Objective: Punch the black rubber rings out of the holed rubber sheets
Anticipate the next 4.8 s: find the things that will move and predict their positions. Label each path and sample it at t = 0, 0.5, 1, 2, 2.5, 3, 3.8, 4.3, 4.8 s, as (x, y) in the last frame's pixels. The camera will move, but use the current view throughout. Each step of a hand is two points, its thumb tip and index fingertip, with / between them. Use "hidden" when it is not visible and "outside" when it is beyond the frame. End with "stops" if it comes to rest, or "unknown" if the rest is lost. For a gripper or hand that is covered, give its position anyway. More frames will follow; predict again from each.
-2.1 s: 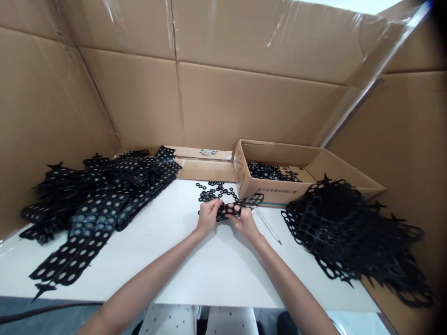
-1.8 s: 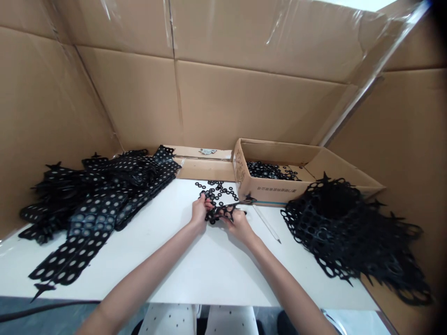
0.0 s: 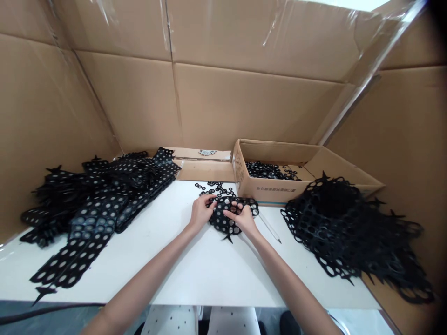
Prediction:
black holed rubber sheet: (229, 213) (231, 216) (226, 208) (235, 207) (228, 204) (227, 204) (233, 205) (226, 204) (234, 204)
left hand: (217, 199)/(217, 196) (226, 210)/(230, 205) (214, 197)/(215, 198) (225, 210)/(230, 203) (207, 192)/(211, 200) (214, 203)/(220, 192) (225, 206)/(229, 204) (213, 198)/(214, 197) (229, 210)/(232, 203)
right hand: (224, 211)/(227, 207) (223, 214)/(225, 211) (222, 211)/(221, 209) (225, 212)/(228, 214) (219, 215)/(220, 214) (229, 204)/(232, 204) (224, 212)/(226, 212) (224, 209)/(227, 208) (228, 206)/(232, 211)

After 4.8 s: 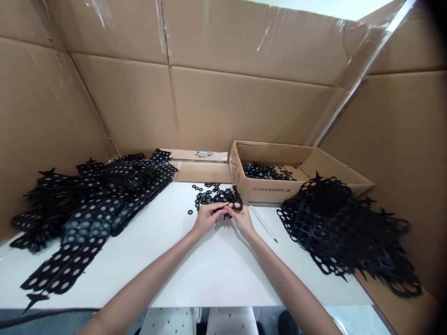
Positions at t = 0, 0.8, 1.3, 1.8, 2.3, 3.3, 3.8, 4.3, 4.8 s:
black holed rubber sheet: (231, 205) (226, 205) (226, 205) (223, 206) (225, 199) (230, 200) (226, 198) (226, 198) (232, 199)
left hand: (226, 210)/(229, 204) (224, 212)/(227, 200) (227, 211)/(227, 202) (218, 201)/(221, 204) (214, 203)/(217, 196) (222, 211)/(227, 205) (212, 197)/(213, 203) (214, 203)/(215, 198) (222, 209)/(225, 202)

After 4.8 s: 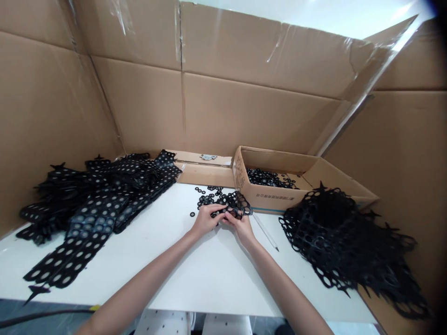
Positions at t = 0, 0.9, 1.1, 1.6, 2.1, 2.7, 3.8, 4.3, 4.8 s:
left hand: (225, 213)/(228, 207) (221, 220)/(225, 222) (222, 211)/(225, 211) (216, 213)/(221, 208) (218, 210)/(220, 201) (224, 212)/(225, 205) (223, 217)/(228, 215) (225, 218)/(226, 213) (225, 220)/(225, 217)
right hand: (227, 212)/(228, 212) (223, 217)/(227, 224) (229, 214)/(228, 213) (235, 211)/(236, 210) (232, 213)/(232, 213) (232, 209)/(233, 207) (224, 217)/(229, 217) stops

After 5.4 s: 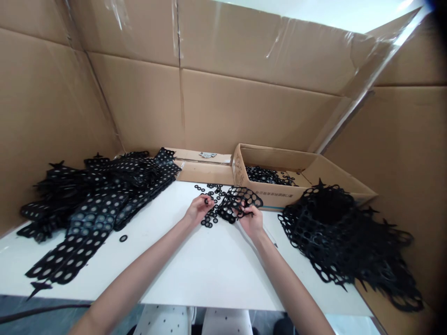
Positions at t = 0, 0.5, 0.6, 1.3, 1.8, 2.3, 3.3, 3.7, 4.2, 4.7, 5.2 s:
left hand: (209, 201)/(210, 202) (216, 208)/(220, 208) (222, 209)/(222, 204) (224, 212)/(228, 209) (222, 215)/(224, 217) (216, 204)/(219, 203) (227, 211)/(228, 208) (210, 195)/(214, 200) (224, 209)/(224, 202) (224, 207)/(226, 210) (221, 213)/(224, 211)
right hand: (245, 210)/(248, 212) (238, 209)/(240, 208) (236, 210)/(237, 208) (227, 211)/(231, 211) (224, 213)/(228, 216) (238, 206)/(243, 206) (227, 208)/(230, 212) (228, 209)/(228, 209) (231, 207)/(232, 208) (227, 210)/(230, 210) (235, 205)/(237, 206)

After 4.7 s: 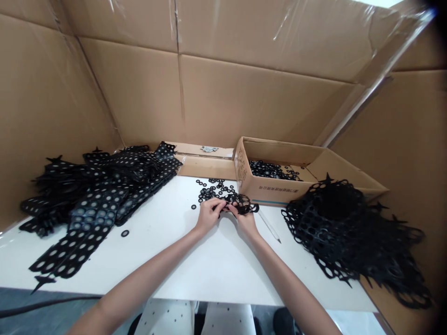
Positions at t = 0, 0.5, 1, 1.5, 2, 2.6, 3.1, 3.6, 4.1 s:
black holed rubber sheet: (239, 204) (244, 199) (242, 200) (234, 207) (244, 200) (238, 206) (235, 212) (243, 204) (244, 203)
left hand: (226, 203)/(228, 205) (224, 208)/(226, 206) (226, 207)/(229, 200) (214, 194)/(218, 200) (221, 205)/(224, 203) (225, 205)/(227, 201) (221, 197)/(223, 202) (210, 192)/(213, 197) (221, 200)/(224, 196)
right hand: (229, 205)/(232, 206) (237, 200)/(239, 201) (231, 205)/(233, 203) (225, 209)/(225, 207) (235, 202)/(237, 203) (227, 207)/(230, 206) unknown

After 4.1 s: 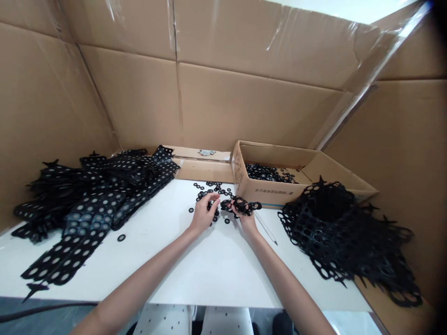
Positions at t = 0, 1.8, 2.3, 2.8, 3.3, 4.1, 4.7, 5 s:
black holed rubber sheet: (240, 206) (242, 208) (237, 207) (236, 214) (236, 214) (241, 211) (241, 208) (238, 206)
left hand: (218, 203)/(221, 199) (215, 200)/(215, 196) (224, 208)/(227, 202) (220, 201)/(223, 202) (225, 207)/(227, 206) (216, 200)/(217, 202) (222, 205)/(222, 199) (223, 208)/(224, 202)
right hand: (232, 206)/(233, 203) (245, 201)/(242, 205) (226, 209)/(229, 207) (226, 210)/(225, 209) (228, 207)/(227, 208) (233, 205)/(235, 205) (229, 208)/(230, 205) (227, 207)/(229, 204)

